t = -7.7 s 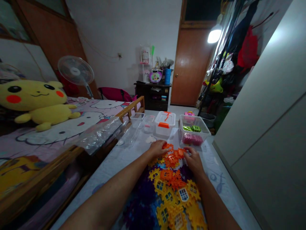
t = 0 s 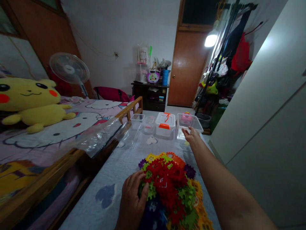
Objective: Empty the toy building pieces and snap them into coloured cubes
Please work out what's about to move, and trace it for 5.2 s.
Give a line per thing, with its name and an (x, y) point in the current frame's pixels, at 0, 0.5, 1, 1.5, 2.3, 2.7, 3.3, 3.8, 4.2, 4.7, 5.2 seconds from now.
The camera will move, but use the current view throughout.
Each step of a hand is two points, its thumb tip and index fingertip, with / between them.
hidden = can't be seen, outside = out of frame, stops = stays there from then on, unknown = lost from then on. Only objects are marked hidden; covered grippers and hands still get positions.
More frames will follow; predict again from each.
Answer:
pile of multicoloured building pieces: (165, 201) (165, 201) (166, 211) (169, 214) (168, 208) (169, 207) (168, 208) (167, 209) (167, 210) (165, 211) (165, 213)
bunch of red and green building pieces: (169, 185) (169, 185) (168, 185) (166, 184) (173, 178) (172, 177) (172, 180) (171, 182) (171, 184) (165, 180) (168, 178)
left hand: (146, 185)/(147, 177) (145, 184)/(145, 176) (152, 191)/(146, 169) (156, 199)/(150, 170) (154, 177)/(150, 162) (158, 166)/(153, 152) (170, 198)/(171, 162) (165, 176)/(166, 166) (159, 166)/(158, 157) (148, 221)/(150, 172) (154, 179)/(152, 169)
right hand: (191, 125)/(189, 126) (191, 124)/(189, 126) (183, 177)/(184, 156) (174, 198)/(171, 170) (190, 169)/(191, 160) (182, 177)/(181, 166) (180, 179)/(183, 162) (183, 179)/(180, 168) (184, 176)/(184, 163) (177, 201)/(177, 168) (181, 182)/(179, 169)

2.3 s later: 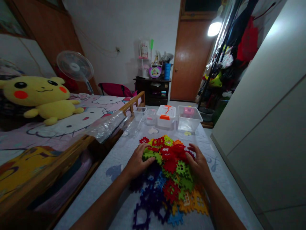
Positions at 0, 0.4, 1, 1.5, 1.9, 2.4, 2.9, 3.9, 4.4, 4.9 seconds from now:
pile of multicoloured building pieces: (165, 180) (167, 180) (166, 180) (164, 181) (164, 181) (162, 183) (161, 183) (159, 176) (158, 177) (155, 176)
bunch of red and green building pieces: (171, 161) (171, 160) (171, 163) (170, 164) (170, 166) (164, 163) (167, 161) (165, 160) (165, 162) hidden
left hand: (154, 158)/(151, 147) (158, 150)/(154, 139) (168, 175)/(170, 147) (164, 159)/(166, 150) (158, 150)/(158, 143) (149, 191)/(151, 155) (154, 161)/(153, 153) (156, 166)/(153, 140) (162, 159)/(162, 142) (153, 160)/(156, 156)
right hand: (187, 153)/(188, 146) (180, 160)/(179, 151) (178, 162)/(181, 148) (180, 161)/(178, 152) (181, 159)/(182, 149) (174, 178)/(175, 153) (178, 163)/(177, 152) (161, 141)/(166, 132) (162, 150)/(161, 140) (173, 162)/(165, 151)

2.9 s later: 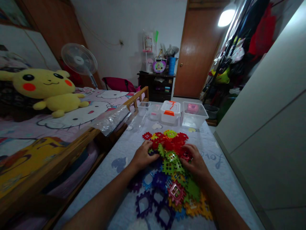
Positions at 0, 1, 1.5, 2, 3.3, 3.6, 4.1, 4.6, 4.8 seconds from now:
pile of multicoloured building pieces: (167, 177) (167, 173) (167, 175) (165, 174) (165, 173) (166, 172) (165, 166) (164, 164) (165, 164)
left hand: (159, 155)/(157, 148) (160, 160)/(158, 135) (166, 154)/(166, 137) (158, 154)/(161, 150) (164, 172)/(166, 152) (162, 158)/(168, 151) outside/(181, 195) (167, 213)/(180, 179) (168, 201)/(181, 177)
right hand: (182, 158)/(181, 148) (166, 136)/(170, 128) (167, 145)/(166, 135) (178, 157)/(170, 145) (173, 168)/(171, 149) (178, 162)/(176, 147) (191, 194)/(193, 160) (196, 198)/(192, 165) (195, 191)/(188, 162)

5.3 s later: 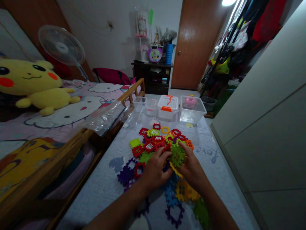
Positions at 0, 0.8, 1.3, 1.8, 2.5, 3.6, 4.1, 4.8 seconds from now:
pile of multicoloured building pieces: (165, 165) (166, 169) (165, 169) (164, 169) (162, 168) (160, 168) (159, 171) (159, 176)
left hand: (171, 169)/(172, 155) (158, 173)/(155, 142) (165, 176)/(167, 144) (155, 150)/(157, 139) (153, 130)/(156, 128) (157, 154)/(156, 156) (155, 136)/(153, 132) (160, 148)/(161, 148)
right hand: (177, 162)/(177, 143) (177, 154)/(186, 141) (174, 158)/(178, 143) (167, 150)/(166, 140) (172, 132)/(174, 128) (167, 137)/(166, 137) (177, 143)/(173, 140) (169, 146)/(165, 143)

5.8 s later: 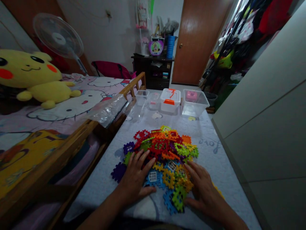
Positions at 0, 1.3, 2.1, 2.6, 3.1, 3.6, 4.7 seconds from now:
pile of multicoloured building pieces: (160, 162) (159, 155) (161, 154) (163, 157) (162, 158) (162, 157) (160, 158)
left hand: (153, 188)/(155, 160) (143, 176)/(140, 153) (161, 134)/(164, 131) (164, 128)/(161, 125) (161, 139)/(167, 138) (138, 154)/(135, 143) (145, 141)/(144, 133)
right hand: (185, 198)/(185, 166) (177, 163)/(176, 156) (185, 169)/(184, 158) (192, 188)/(202, 169) (195, 184)/(189, 168) (193, 163)/(189, 150) (165, 155)/(165, 142)

